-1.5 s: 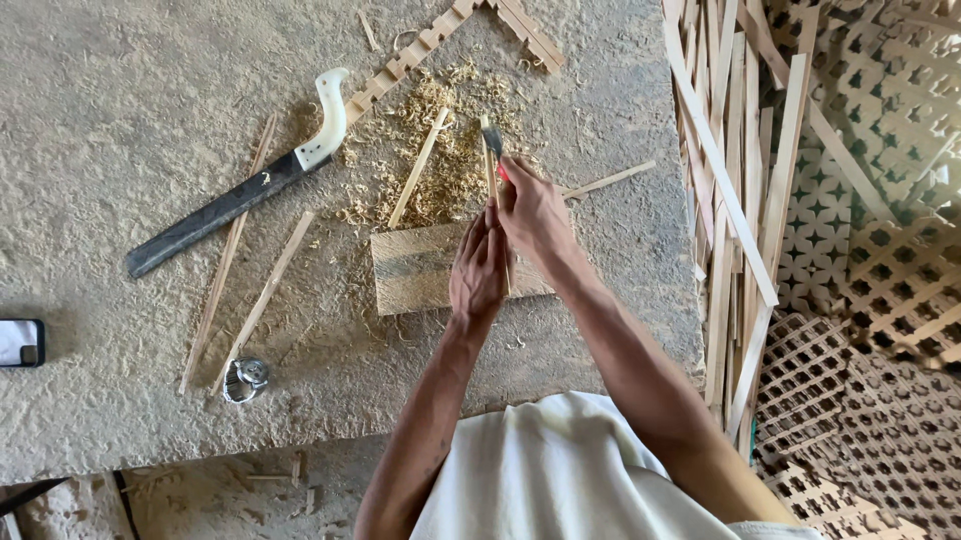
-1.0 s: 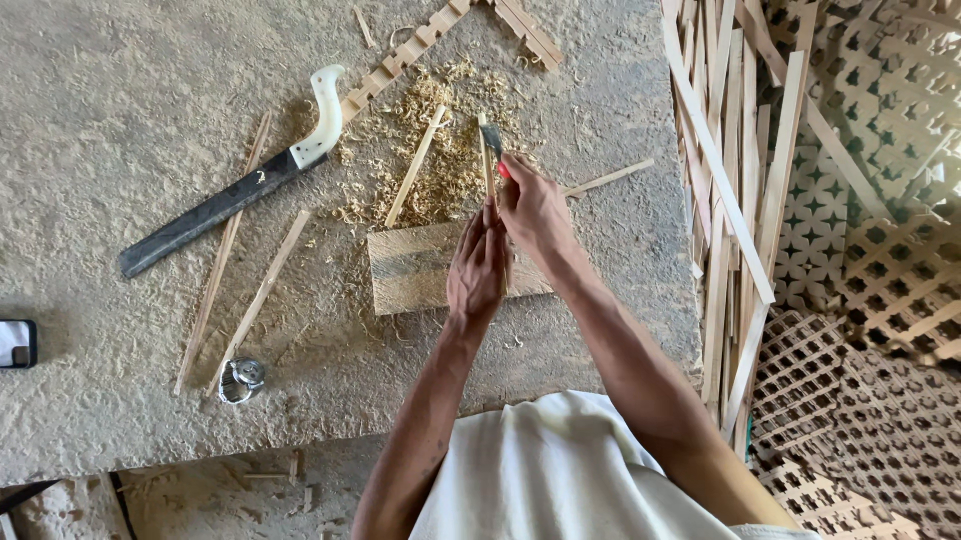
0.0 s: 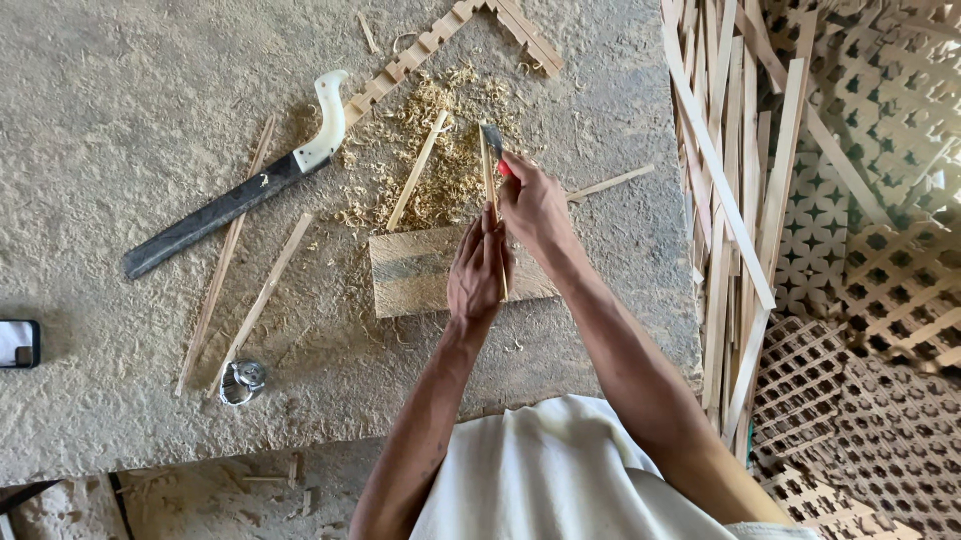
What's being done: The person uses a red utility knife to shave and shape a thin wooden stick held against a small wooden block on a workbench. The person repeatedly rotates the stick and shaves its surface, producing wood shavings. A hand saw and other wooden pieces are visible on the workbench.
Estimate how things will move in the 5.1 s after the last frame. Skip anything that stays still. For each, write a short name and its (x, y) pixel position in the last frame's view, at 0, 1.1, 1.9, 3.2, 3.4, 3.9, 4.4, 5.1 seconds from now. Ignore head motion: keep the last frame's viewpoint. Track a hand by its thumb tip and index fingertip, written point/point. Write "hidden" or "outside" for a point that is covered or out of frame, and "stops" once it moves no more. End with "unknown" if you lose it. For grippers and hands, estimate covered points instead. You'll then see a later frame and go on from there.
red-handled knife: (505, 171) (525, 196) (540, 228) (546, 226) (551, 228) (514, 222) stops
left hand: (502, 240)/(501, 232) (513, 243)/(494, 213) (512, 234)/(488, 207) (496, 245)/(497, 224) stops
right hand: (510, 182)/(502, 158) (525, 222)/(523, 185) (541, 261)/(546, 221) (542, 259)/(546, 217) (550, 257)/(552, 221) (521, 255)/(520, 219) (514, 265)/(517, 225) (509, 255)/(512, 214)

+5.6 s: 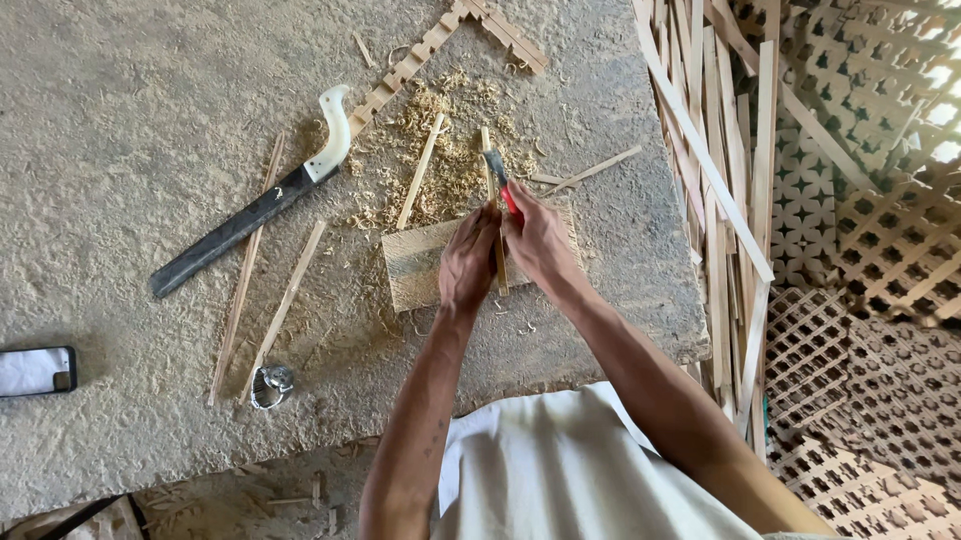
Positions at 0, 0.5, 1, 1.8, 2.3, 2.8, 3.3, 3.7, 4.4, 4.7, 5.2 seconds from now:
red-handled knife: (506, 193) (511, 206) (510, 199) (506, 188) (511, 185) (509, 191) (508, 179) (503, 171) (508, 180) (506, 172) (516, 196)
right hand: (513, 221)/(510, 187) (515, 234)/(512, 197) (515, 219)/(513, 193) (509, 203)/(505, 182) (516, 200)/(510, 181) (515, 215)/(511, 192) (511, 194)/(510, 173) (509, 187)/(505, 166) (512, 194)/(508, 175) (512, 189)/(507, 170) (525, 215)/(518, 193)

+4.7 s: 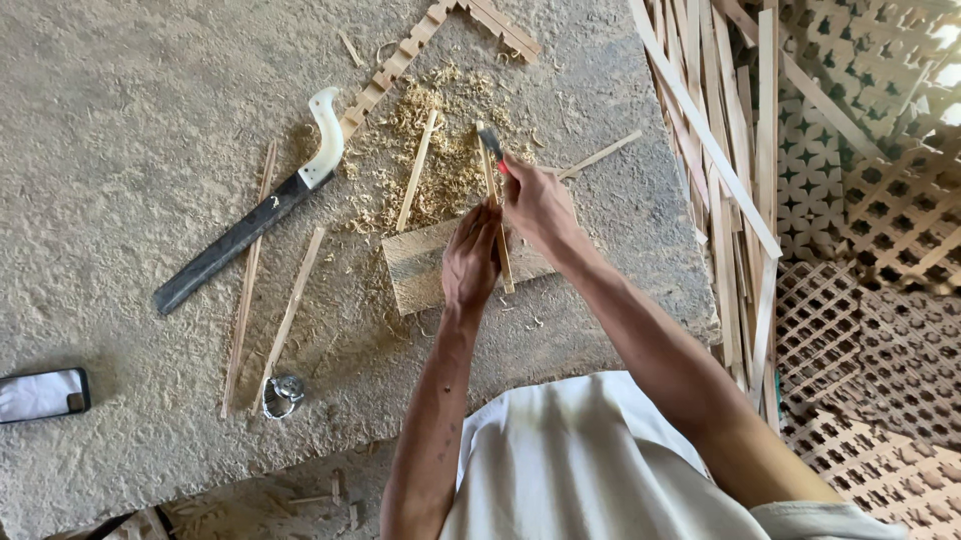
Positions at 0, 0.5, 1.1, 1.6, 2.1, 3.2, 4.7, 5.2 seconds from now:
red-handled knife: (503, 168) (515, 192) (508, 185) (508, 192) (511, 189) (509, 191) (501, 161) (509, 189)
right hand: (510, 185)/(504, 165) (524, 211)/(516, 189) (513, 205)/(510, 182) (518, 215)/(512, 190) (519, 211)/(511, 189) (515, 210)/(513, 188) (506, 174)/(502, 156) (516, 207)/(512, 188)

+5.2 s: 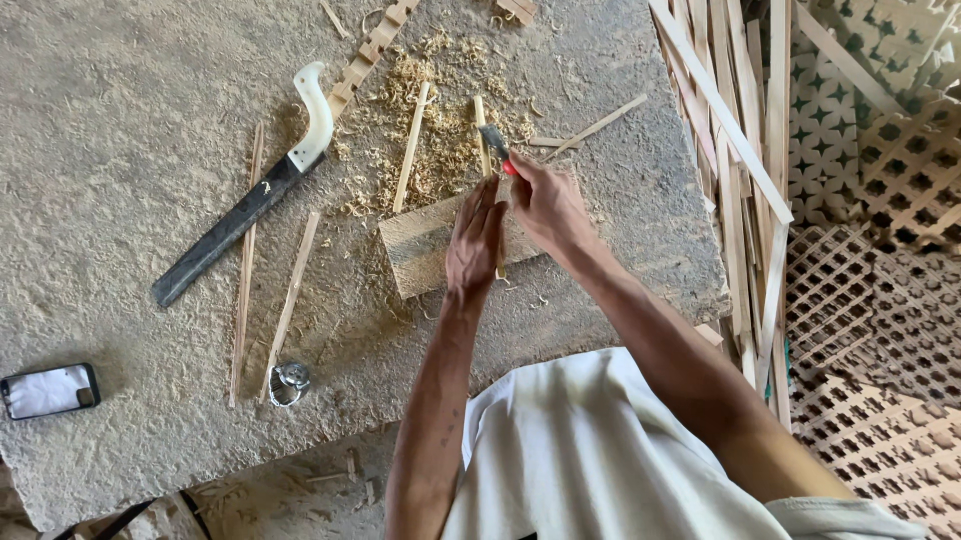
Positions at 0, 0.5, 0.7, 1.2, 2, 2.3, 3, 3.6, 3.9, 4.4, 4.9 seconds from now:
red-handled knife: (509, 166) (507, 169) (505, 169) (505, 174) (503, 175) (500, 164) (500, 165) (500, 166) (492, 145) stops
right hand: (517, 186)/(511, 165) (518, 188)/(511, 169) (517, 188)/(511, 168) (517, 193)/(510, 171) (512, 193)/(507, 171) (508, 182)/(504, 159) (509, 186)/(504, 162) (508, 187)/(503, 165) (499, 164)/(495, 140) stops

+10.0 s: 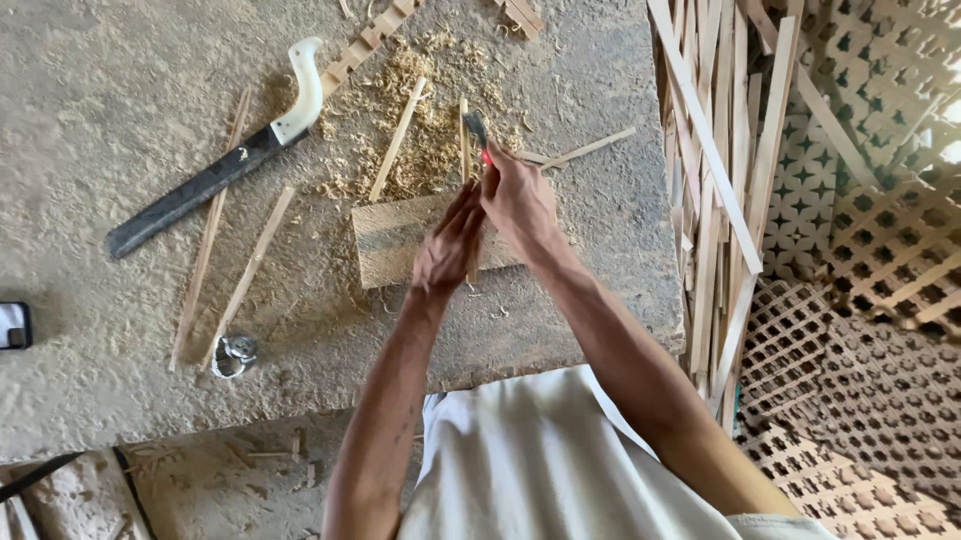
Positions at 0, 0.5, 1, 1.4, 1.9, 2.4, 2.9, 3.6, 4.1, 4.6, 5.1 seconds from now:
red-handled knife: (486, 158) (487, 143) (526, 160) (588, 176) stops
thin wooden stick: (467, 191) (465, 189) (464, 187) (405, 206) (421, 227) (432, 233) (430, 231) (423, 229) (425, 231) (429, 226) (475, 196)
left hand: (477, 222)/(492, 199) (479, 221)/(487, 201) (475, 207)/(473, 192) (401, 226)/(396, 209) (403, 253)/(400, 238) (423, 263)/(417, 248) (417, 268)/(409, 268) (404, 269)/(396, 270) (406, 267)/(398, 264) (430, 252)/(435, 254) (472, 225)/(492, 225)
right hand: (490, 173)/(488, 148) (490, 159)/(484, 135) (525, 185)/(523, 159) (610, 211)/(622, 179) (505, 148)/(495, 140) (508, 134)/(486, 126) (514, 139)/(499, 123) (513, 145)/(506, 132) (518, 158)/(511, 148) (565, 178)/(557, 150) (588, 191)/(578, 160)

